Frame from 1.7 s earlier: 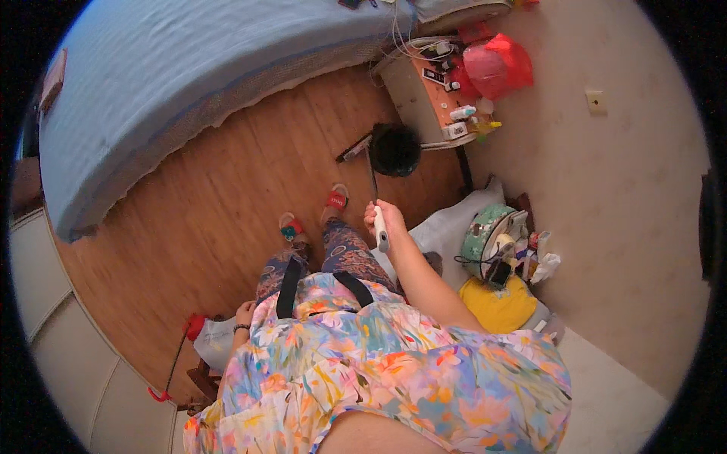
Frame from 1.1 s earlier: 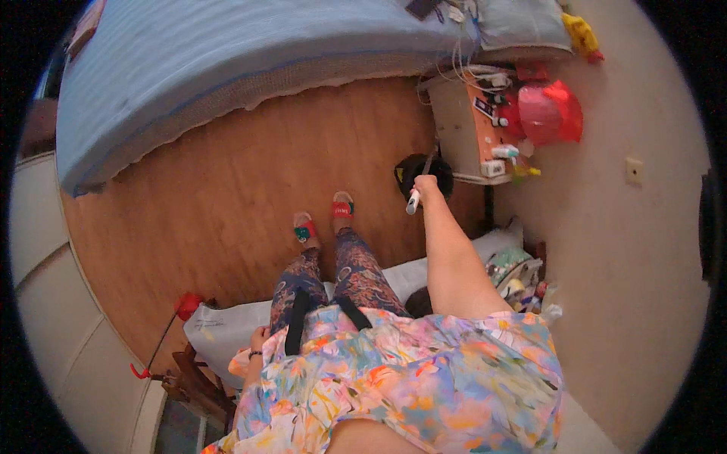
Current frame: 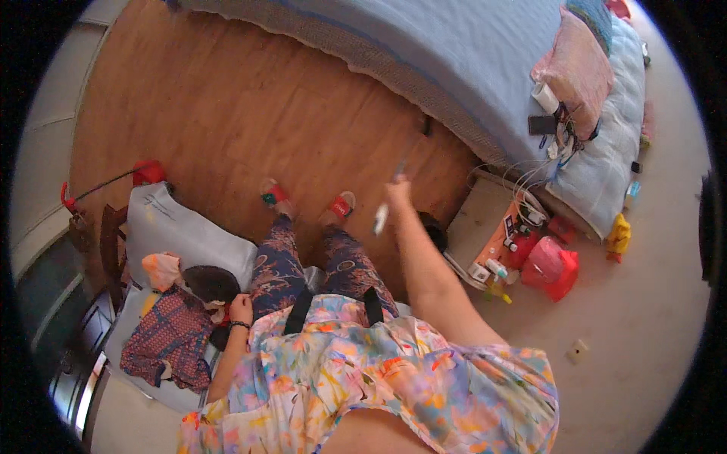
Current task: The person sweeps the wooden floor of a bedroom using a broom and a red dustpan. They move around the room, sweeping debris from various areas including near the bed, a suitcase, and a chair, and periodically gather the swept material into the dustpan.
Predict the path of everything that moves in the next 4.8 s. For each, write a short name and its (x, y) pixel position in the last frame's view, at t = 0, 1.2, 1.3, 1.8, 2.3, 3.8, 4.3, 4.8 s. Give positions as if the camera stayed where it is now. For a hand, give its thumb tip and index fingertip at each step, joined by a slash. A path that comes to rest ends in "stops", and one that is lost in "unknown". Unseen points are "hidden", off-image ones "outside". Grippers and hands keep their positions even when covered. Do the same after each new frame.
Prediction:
long-handled broom: (404, 162) (231, 163) (268, 172) (193, 204) (240, 115) (162, 70) (129, 112) (141, 50)
left hand: (248, 298)/(248, 297) (222, 274)/(225, 272) (222, 271)/(226, 270) (217, 278)/(222, 278) (215, 270)/(221, 270) (140, 209)/(142, 208) (67, 203)/(78, 216) (82, 196)/(89, 210)
right hand: (387, 186)/(390, 178) (264, 211)/(262, 204) (301, 230)/(297, 224) (193, 227)/(195, 228) (262, 149)/(261, 150) (176, 70)/(178, 72) (136, 118)/(140, 119) (140, 63)/(147, 64)

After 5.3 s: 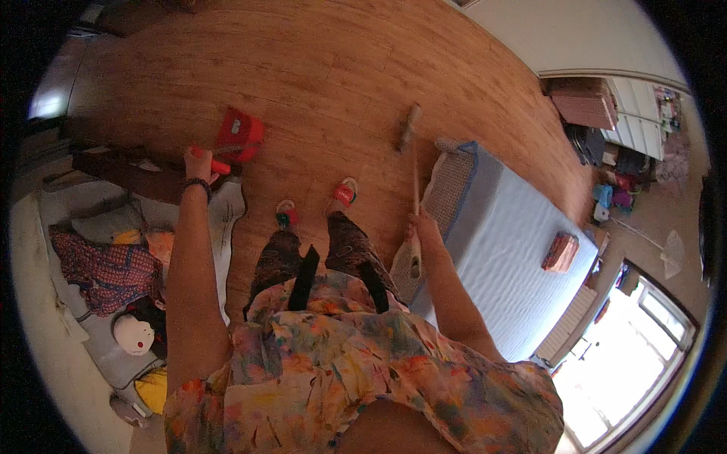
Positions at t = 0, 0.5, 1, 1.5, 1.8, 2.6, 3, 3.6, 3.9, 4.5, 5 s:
long-handled broom: (416, 185) (393, 126) (371, 131) (414, 74) (302, 102) (392, 26) outside outside outside outside outside
red long-handled dustpan: (237, 136) (239, 132) (237, 132) (236, 132) (235, 131) (237, 131) (240, 127) (241, 137) (246, 139) (251, 132) (276, 123)
left hand: (210, 147)/(196, 145) (199, 154)/(189, 150) (206, 168)/(193, 156) (216, 175)/(200, 161) (218, 173)/(201, 160) (223, 154)/(214, 152) (221, 147)/(216, 146) (225, 176)/(217, 182) (243, 182)/(240, 189) (256, 168)/(258, 177) (290, 118)/(296, 125)
right hand: (409, 212)/(411, 204) (412, 163)/(407, 158) (378, 134)/(377, 135) (417, 97)/(416, 103) (320, 108)/(320, 112) (393, 30)/(394, 34) outside (315, 1)/(316, 4) outside outside outside

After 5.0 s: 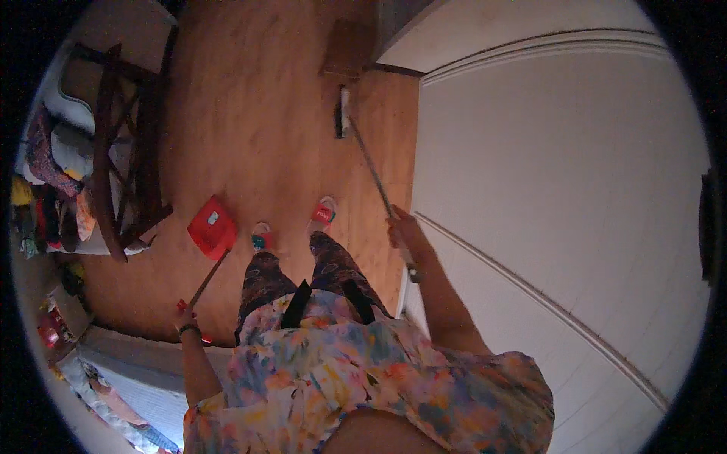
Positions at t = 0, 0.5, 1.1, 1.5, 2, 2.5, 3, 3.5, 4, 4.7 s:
long-handled broom: (375, 176) (400, 145) (380, 172) (319, 102) (346, 46) (372, 106) (351, 149) (405, 160) (412, 156) (345, 77)
small wooden stool: (346, 50) (346, 50) (346, 50) (346, 50) (349, 60) (355, 83) (363, 100) (378, 102) (409, 99) (388, 75)
left hand: (188, 303)/(187, 306) (207, 304)/(208, 310) (219, 305)/(218, 308) (216, 303)/(216, 308) (216, 306)/(219, 312) (215, 303)/(215, 308) (214, 299)/(215, 303) (214, 294)/(214, 298) (211, 296)/(211, 301) (226, 306)/(225, 308)
right hand: (388, 220)/(390, 207) (401, 173)/(402, 168) (375, 187)/(375, 192) (331, 139)/(331, 138) (358, 67)/(362, 68) (400, 147)/(399, 139) (386, 196)/(385, 186) (430, 189)/(428, 193) (424, 183)/(427, 191) (360, 101)/(365, 109)

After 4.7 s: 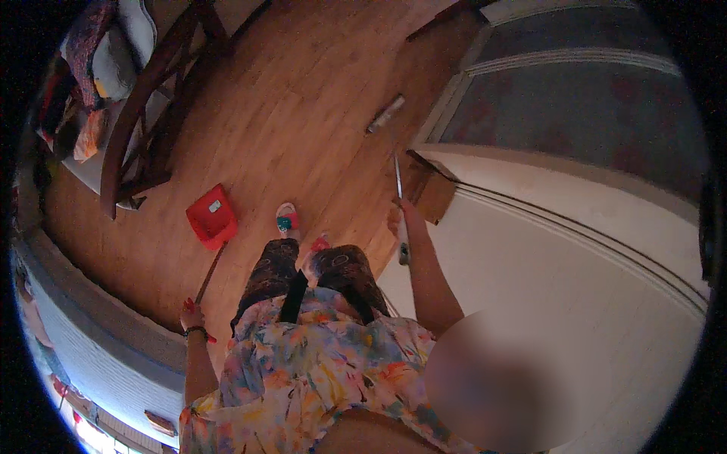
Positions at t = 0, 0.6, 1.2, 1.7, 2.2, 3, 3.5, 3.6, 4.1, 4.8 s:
long-handled broom: (398, 174) (440, 145) (447, 82) outside outside outside outside outside outside outside
left hand: (196, 303)/(194, 303) (203, 319)/(190, 324) (276, 242)/(270, 242) outside unknown
right hand: (399, 200)/(399, 210) (433, 161)/(426, 159) (453, 103)/(447, 109) (462, 27)/(457, 28) outside outside outside outside outside outside

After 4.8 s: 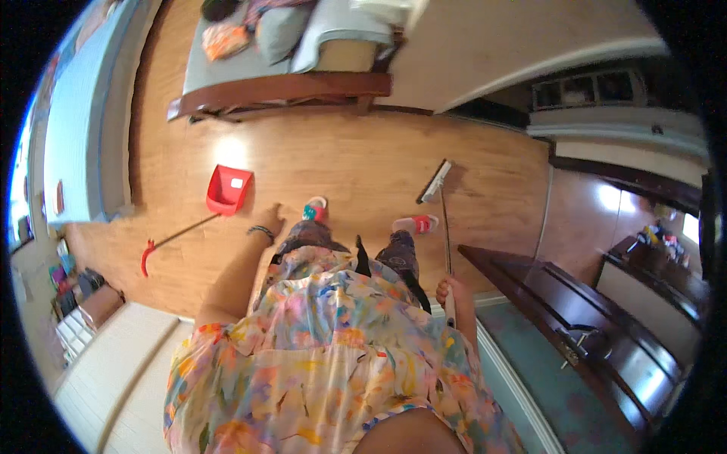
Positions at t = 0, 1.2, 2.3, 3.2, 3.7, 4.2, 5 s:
long-handled broom: (446, 236) (310, 246) (341, 225) (366, 242) (340, 200) (327, 202) (254, 247)
red long-handled dustpan: (228, 192) (231, 190) (218, 244) (221, 243) (220, 242) (220, 241) (214, 248)
left hand: (287, 223)/(282, 208) (160, 249)/(156, 241) (173, 322)/(172, 317) (175, 318)/(176, 317) (175, 317)/(175, 315) (174, 315)/(175, 315) (162, 316)/(164, 317)
right hand: (449, 275)/(450, 281) (337, 315)/(338, 317) (346, 275)/(353, 264) (357, 288)/(366, 280) (352, 257)/(358, 246) (344, 264)/(352, 253) (285, 266)/(294, 272)

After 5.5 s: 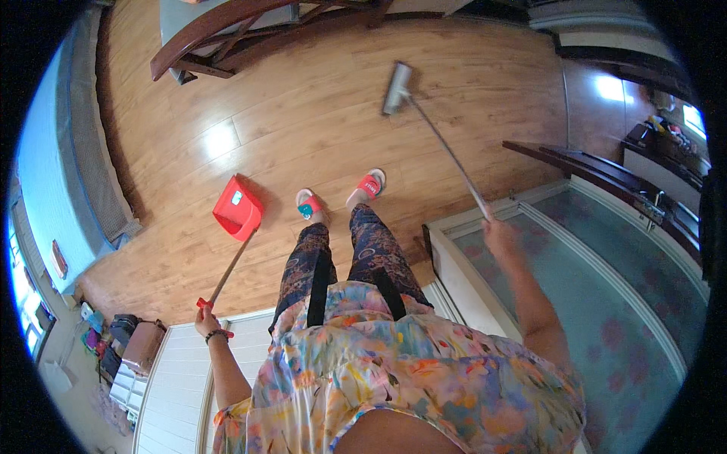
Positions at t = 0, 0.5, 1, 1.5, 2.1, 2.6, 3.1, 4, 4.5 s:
long-handled broom: (445, 150) (332, 116) (422, 104) (468, 108) (472, 99) (443, 78) (461, 86) (263, 209) (274, 119)
red long-handled dustpan: (237, 209) (245, 185) (255, 160) (279, 127) (315, 114) (356, 83) (395, 29) (384, 43) (378, 45)
left hand: (205, 302)/(208, 304) (200, 293)/(201, 293) (194, 254)/(192, 252) (201, 218)/(194, 209) (222, 197)/(213, 186) (237, 135)/(233, 122) (290, 34)/(299, 21) outside outside
right hand: (485, 220)/(485, 205) (389, 145)/(385, 140) (458, 173)/(458, 161) (481, 155)/(481, 149) (490, 140)/(490, 140) (467, 121)/(467, 121) (481, 138)/(482, 135) (193, 217)/(191, 219) (268, 107)/(266, 105)

